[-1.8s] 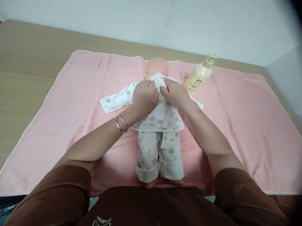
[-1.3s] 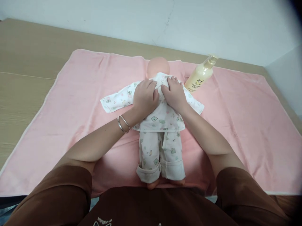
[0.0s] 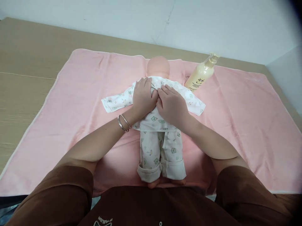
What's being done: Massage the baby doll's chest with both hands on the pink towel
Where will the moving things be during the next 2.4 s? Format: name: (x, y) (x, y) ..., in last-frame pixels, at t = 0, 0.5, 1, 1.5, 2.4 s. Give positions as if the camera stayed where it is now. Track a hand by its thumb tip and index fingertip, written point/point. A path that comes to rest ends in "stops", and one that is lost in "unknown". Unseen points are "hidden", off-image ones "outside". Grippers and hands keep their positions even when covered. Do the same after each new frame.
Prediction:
left hand: (156, 88)/(155, 80) (154, 86)/(153, 76) (154, 86)/(149, 72) (156, 88)/(154, 80) (205, 27)/(207, 42)
right hand: (160, 98)/(154, 92) (160, 90)/(155, 79) (160, 91)/(155, 80) (167, 103)/(162, 88) (202, 59)/(207, 40)

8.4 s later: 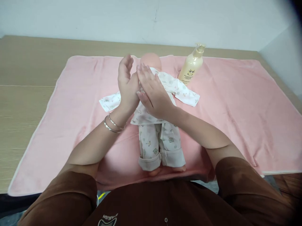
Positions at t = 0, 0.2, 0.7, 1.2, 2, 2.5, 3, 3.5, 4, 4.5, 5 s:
left hand: (135, 73)/(132, 59) (136, 81)/(137, 72) (141, 85)/(144, 79) (143, 83)/(145, 79) (142, 83)/(146, 81) (140, 84)/(142, 74) (142, 85)/(146, 79) (146, 85)/(148, 85) (151, 85)/(151, 90) (152, 86)/(151, 78) (156, 86)/(151, 78)
right hand: (135, 93)/(133, 70) (138, 92)/(135, 87) (149, 90)/(152, 77) (149, 88)/(151, 75) (149, 90)/(143, 80) (153, 87)/(156, 78) (152, 86)/(156, 79) (153, 81)/(157, 83) (153, 80)/(156, 77) (154, 76)/(156, 72) (157, 76)/(157, 80)

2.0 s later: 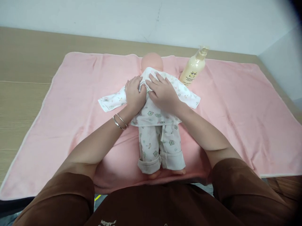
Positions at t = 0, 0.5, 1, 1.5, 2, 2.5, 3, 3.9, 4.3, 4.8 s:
left hand: (143, 84)/(147, 81) (141, 84)/(144, 74) (143, 86)/(147, 79) (147, 85)/(149, 85) (153, 86)/(152, 90) (154, 87)/(152, 78) (158, 87)/(152, 78) (155, 84)/(150, 79) (150, 82)/(150, 84) (151, 82)/(150, 84)
right hand: (151, 91)/(145, 80) (155, 88)/(158, 78) (154, 87)/(158, 80) (155, 82)/(158, 84) (155, 81)/(157, 77) (156, 76)/(158, 73) (159, 77)/(159, 81) (158, 83)/(158, 87) (157, 85)/(157, 87) (157, 85)/(158, 84)

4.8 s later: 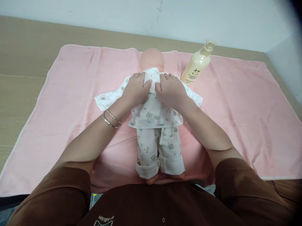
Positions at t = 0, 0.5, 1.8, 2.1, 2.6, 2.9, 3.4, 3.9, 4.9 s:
left hand: (150, 79)/(150, 81) (152, 83)/(152, 76) (148, 82)/(153, 78) (152, 81)/(153, 76) (151, 80)/(153, 76) (152, 81)/(153, 75) (154, 87)/(151, 79) (152, 85)/(149, 76) (148, 82)/(144, 79)
right hand: (157, 82)/(159, 81) (157, 80)/(159, 78) (155, 84)/(155, 83) (154, 82)/(156, 73) (153, 81)/(155, 72) (154, 81)/(156, 72) (153, 83)/(156, 70) (157, 82)/(159, 79) (156, 83)/(159, 89)

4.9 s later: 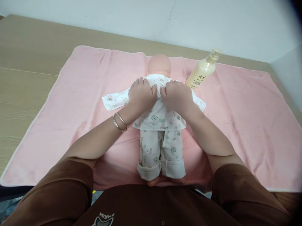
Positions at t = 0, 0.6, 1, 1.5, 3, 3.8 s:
baby doll in white patterned pajamas: (160, 119) (160, 119) (162, 119) (161, 119) (167, 117) (167, 117)
left hand: (155, 85)/(151, 82) (156, 84)/(156, 80) (159, 84)/(156, 80) (159, 84)/(156, 80) (188, 54)/(196, 60) (200, 31)/(206, 42)
right hand: (163, 87)/(165, 92) (163, 86)/(164, 90) (163, 84)/(159, 79) (163, 83)/(162, 71) (225, 55)/(224, 45) (208, 52)/(205, 47)

